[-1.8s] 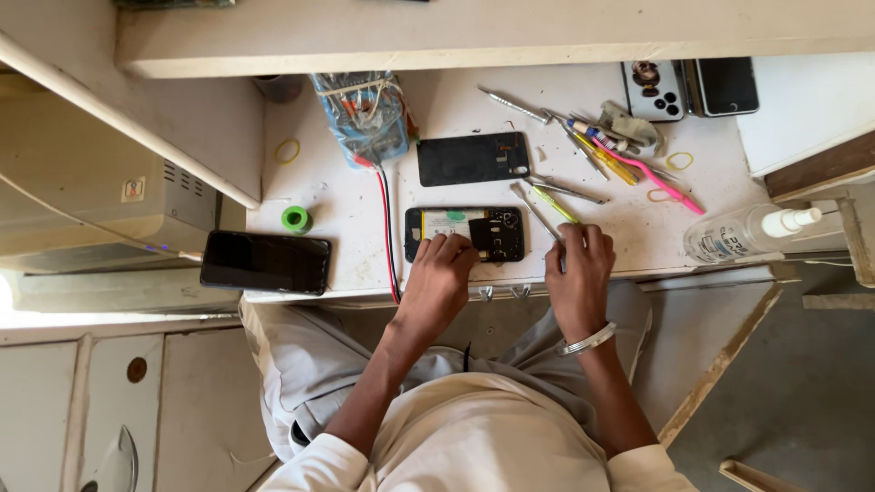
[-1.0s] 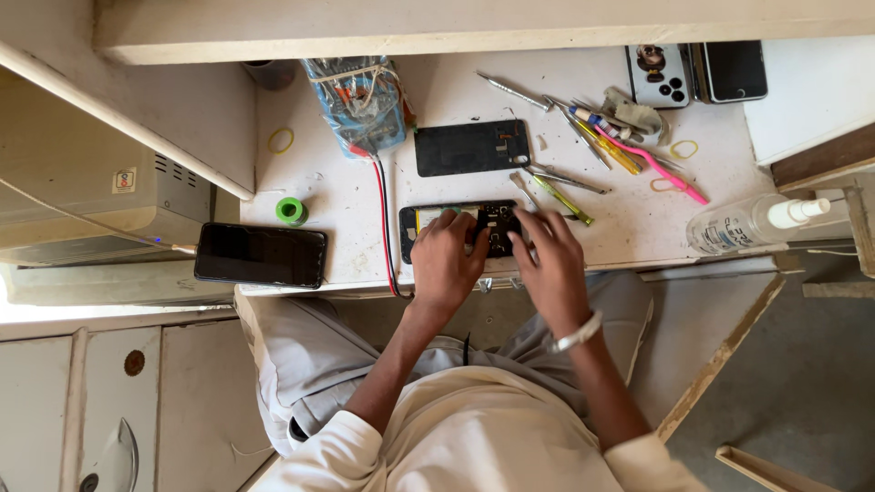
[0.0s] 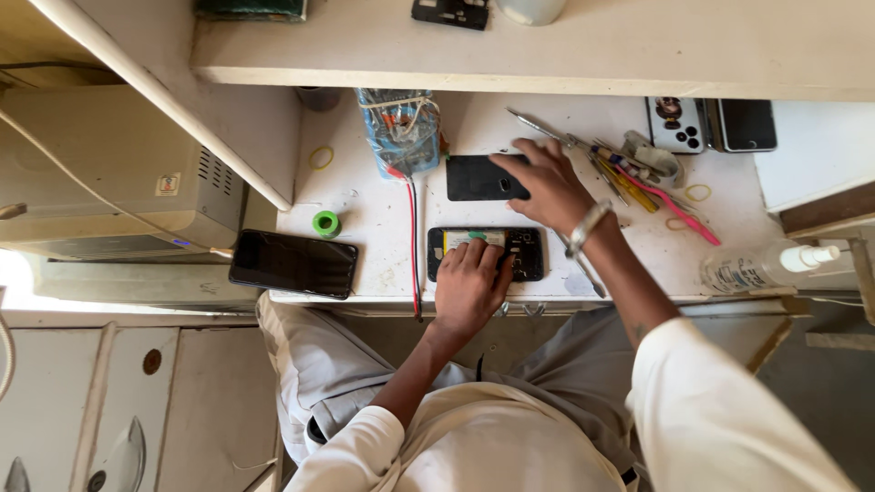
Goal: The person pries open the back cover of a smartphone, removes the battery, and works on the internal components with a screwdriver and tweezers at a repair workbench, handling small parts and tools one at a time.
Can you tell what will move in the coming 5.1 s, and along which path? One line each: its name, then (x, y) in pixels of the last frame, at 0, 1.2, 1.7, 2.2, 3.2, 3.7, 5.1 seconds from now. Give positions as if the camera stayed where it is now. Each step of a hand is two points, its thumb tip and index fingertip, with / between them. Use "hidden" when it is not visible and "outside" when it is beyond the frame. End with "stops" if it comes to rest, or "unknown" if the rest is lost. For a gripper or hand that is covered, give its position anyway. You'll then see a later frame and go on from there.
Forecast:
black phone back cover: (498, 176) (492, 146) stops
left hand: (508, 260)/(497, 256) (493, 278)/(492, 262) (417, 284)/(410, 269) (428, 273)/(421, 269) (427, 273)/(422, 283) (430, 275)/(421, 261) (515, 290)/(510, 245)
right hand: (508, 209)/(493, 156) (530, 315)/(537, 271) (535, 302)/(537, 272) (537, 301)/(535, 290) (534, 300)/(537, 297) (535, 291)/(536, 286) (577, 231)/(579, 215)

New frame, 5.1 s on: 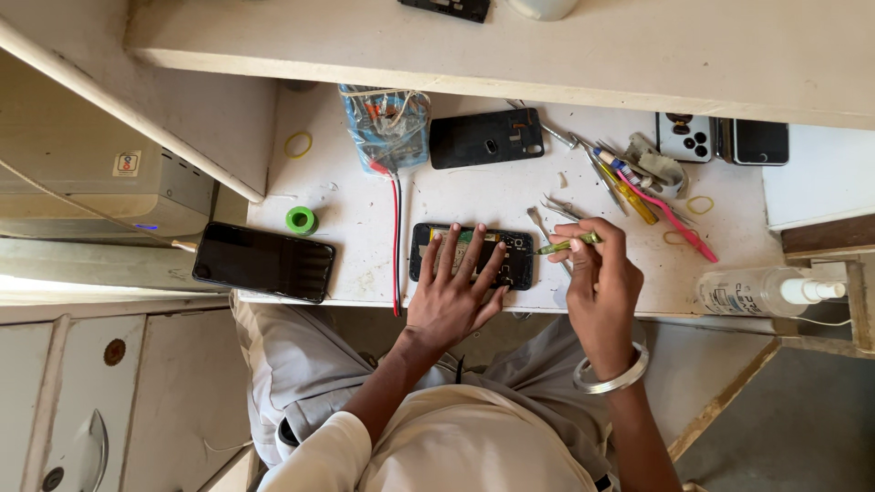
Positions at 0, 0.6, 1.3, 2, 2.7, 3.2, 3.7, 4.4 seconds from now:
yellow-green precision screwdriver: (566, 245) (536, 228) stops
right hand: (572, 238)/(576, 221) (529, 223)/(544, 223) (529, 238)/(557, 246) (529, 251)/(558, 255) (534, 239)/(544, 232) (536, 243)/(545, 240) (538, 236)/(547, 232) (539, 235)/(553, 233)

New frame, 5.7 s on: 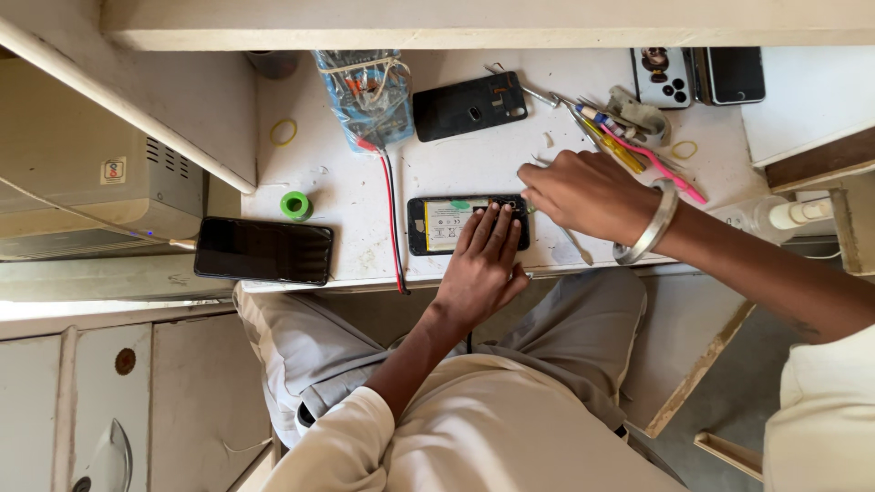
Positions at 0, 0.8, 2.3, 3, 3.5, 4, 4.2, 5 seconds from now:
left hand: (518, 265)/(511, 221) (517, 267)/(512, 222) (517, 269)/(511, 223) (516, 268)/(510, 224) (515, 267)/(511, 222) (516, 229)/(521, 205) (525, 223)/(523, 208) (522, 223)/(514, 208)
right hand: (528, 196)/(540, 189) (533, 211)/(540, 192) (529, 207)/(549, 193) (537, 218)/(532, 207) (533, 209)/(519, 197) (526, 217)/(529, 201) (513, 193)/(534, 189) (517, 210)/(524, 197)

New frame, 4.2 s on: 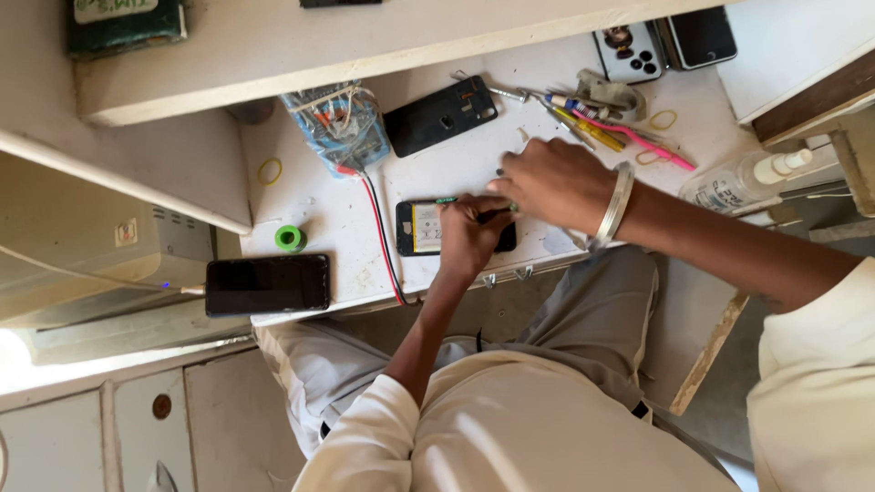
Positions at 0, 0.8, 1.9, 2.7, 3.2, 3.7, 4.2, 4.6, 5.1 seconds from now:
right hand: (497, 191)/(518, 183) (503, 207)/(508, 193) (513, 206)/(521, 182) (526, 205)/(509, 191) (522, 205)/(539, 195) (519, 210)/(535, 193) (533, 196)/(508, 189) (522, 193)/(559, 199) (514, 201)/(526, 190)

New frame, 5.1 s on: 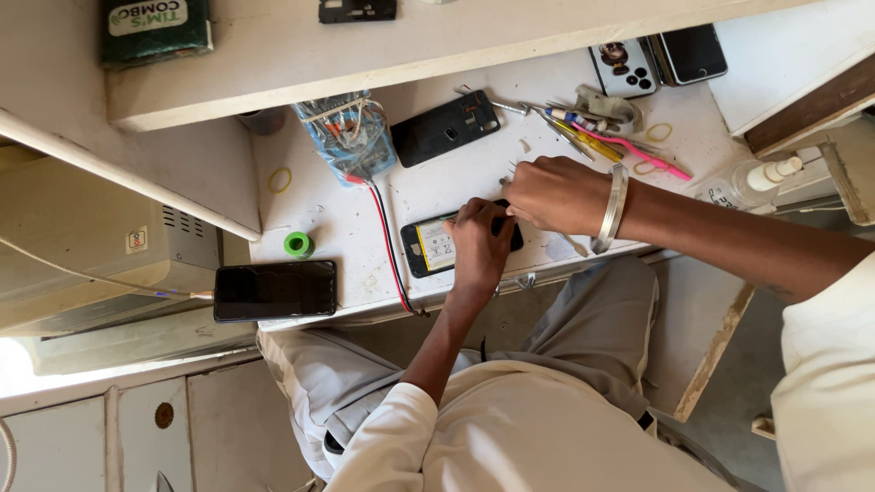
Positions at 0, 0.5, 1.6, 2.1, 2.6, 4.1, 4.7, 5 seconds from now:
left hand: (514, 216)/(508, 212) (513, 218)/(509, 212) (449, 248)/(438, 227) stops

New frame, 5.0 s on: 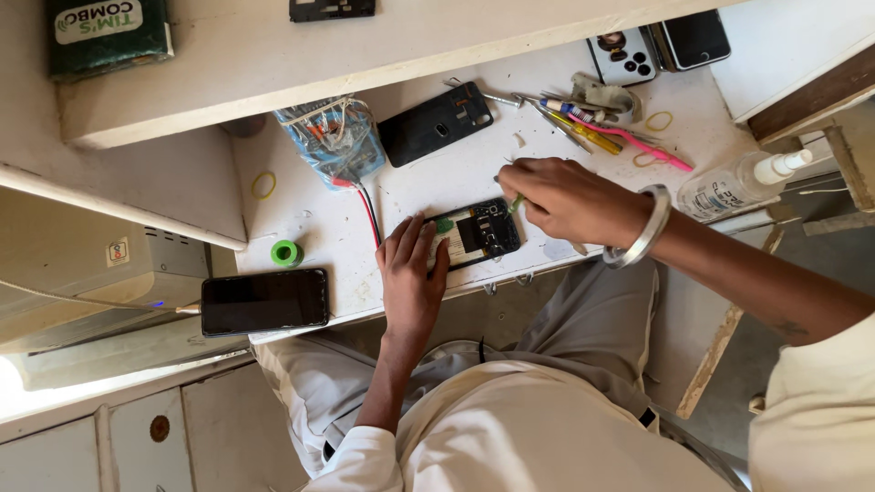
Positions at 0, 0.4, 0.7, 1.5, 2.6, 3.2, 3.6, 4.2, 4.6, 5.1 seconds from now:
yellow-green precision screwdriver: (517, 201) (527, 199) (542, 193) (534, 218) (518, 212) (519, 213) (522, 214) (489, 252) (487, 277) (485, 306)
right hand: (519, 204)/(520, 196) (522, 204)/(522, 202) (548, 198)/(542, 195) (536, 222)/(546, 212) (521, 226)/(512, 197) (525, 224)/(525, 214) (520, 225)/(515, 200) (519, 243)/(520, 215) (494, 271)/(484, 243) (499, 265)/(490, 240)

